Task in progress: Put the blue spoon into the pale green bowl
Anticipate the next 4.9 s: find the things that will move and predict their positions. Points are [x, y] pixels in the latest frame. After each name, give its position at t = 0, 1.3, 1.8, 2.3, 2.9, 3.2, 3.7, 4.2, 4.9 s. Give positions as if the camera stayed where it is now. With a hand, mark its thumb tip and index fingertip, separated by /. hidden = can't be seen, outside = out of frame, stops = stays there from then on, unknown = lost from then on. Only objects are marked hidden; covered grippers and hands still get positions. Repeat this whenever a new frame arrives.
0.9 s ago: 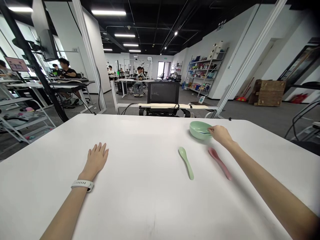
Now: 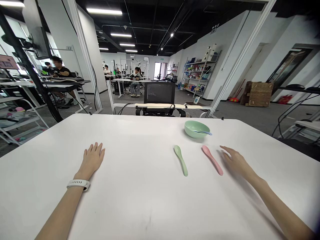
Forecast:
blue spoon: [202, 132] hidden hidden [240, 151] [242, 154] [246, 151] [183, 154] [180, 157] [180, 157]
pale green spoon: [182, 159] [182, 159] [205, 157] [236, 154] [239, 157] stops

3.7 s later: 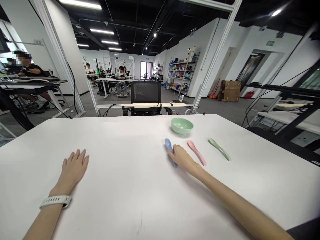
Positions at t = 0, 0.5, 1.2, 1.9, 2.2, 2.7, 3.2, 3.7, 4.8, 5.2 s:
blue spoon: [171, 151] [168, 155] [169, 155] [168, 156] [168, 156] [168, 156] [168, 156] [168, 156] [168, 155] [185, 128]
right hand: [171, 150]/[172, 155] [168, 156]/[168, 158] [168, 157]/[168, 157] [170, 150]/[173, 152] [203, 138]/[204, 140] [214, 141]/[216, 144] [198, 144]/[193, 141] [197, 144]/[192, 142] [165, 156]/[161, 151] [181, 127]/[181, 125]

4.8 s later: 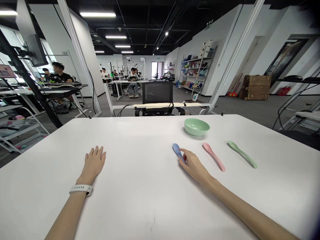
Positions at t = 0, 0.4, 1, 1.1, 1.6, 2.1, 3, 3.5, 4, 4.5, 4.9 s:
blue spoon: [181, 156] [200, 129] [197, 128] [197, 128] [200, 129] [200, 129] [196, 128] [186, 151] [182, 155] [182, 155] [182, 158]
pink spoon: [214, 156] [214, 156] [214, 156] [214, 156] [214, 156] [214, 156] [214, 156] [214, 156] [214, 156] [214, 156] [207, 147]
right hand: [179, 157]/[174, 152] [196, 128]/[196, 126] [198, 126]/[197, 125] [198, 125]/[198, 125] [216, 142]/[210, 139] [215, 148]/[207, 145] [195, 128]/[195, 129] [185, 150]/[187, 149] [180, 156]/[182, 154] [180, 155]/[181, 154] [199, 145]/[202, 146]

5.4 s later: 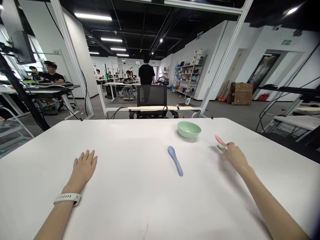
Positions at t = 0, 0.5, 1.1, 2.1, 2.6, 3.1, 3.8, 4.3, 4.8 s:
pale green spoon: [223, 149] [215, 153] [209, 158] stops
pink spoon: [226, 145] [215, 153] [208, 156] hidden hidden hidden [235, 155] stops
right hand: [222, 148]/[224, 149] [212, 154]/[221, 157] [203, 158]/[209, 158] unknown

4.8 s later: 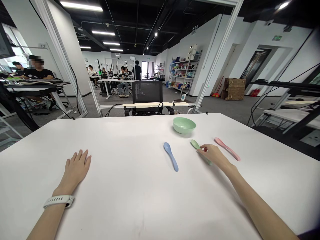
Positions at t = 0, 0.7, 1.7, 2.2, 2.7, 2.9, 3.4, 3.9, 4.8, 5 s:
blue spoon: [171, 156] [171, 156] [171, 156] [171, 156] [171, 156] [171, 156] [184, 133] [185, 127] [188, 128] [188, 128]
right hand: [194, 147]/[199, 152] [196, 148]/[199, 152] [201, 144]/[197, 142] [201, 144]/[197, 142] [193, 139]/[190, 137] [171, 151]/[172, 146] [181, 136]/[180, 132] [187, 126]/[186, 129] [204, 147]/[199, 146] [203, 147]/[199, 145]

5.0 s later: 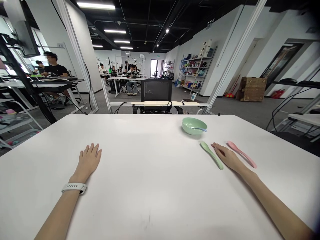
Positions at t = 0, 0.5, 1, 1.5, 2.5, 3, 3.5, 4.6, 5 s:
blue spoon: [199, 129] [199, 129] [195, 127] [216, 141] [183, 152] [192, 150] [210, 153] stops
pale green spoon: [212, 154] [212, 154] [212, 154] [212, 154] [181, 157] stops
right hand: [215, 149]/[209, 147] [208, 126]/[204, 125] [196, 127]/[195, 128] [207, 144]/[212, 145] [181, 157]/[184, 159] [187, 150]/[191, 154] [206, 153]/[210, 156] [210, 153]/[212, 156] [210, 152]/[211, 155]

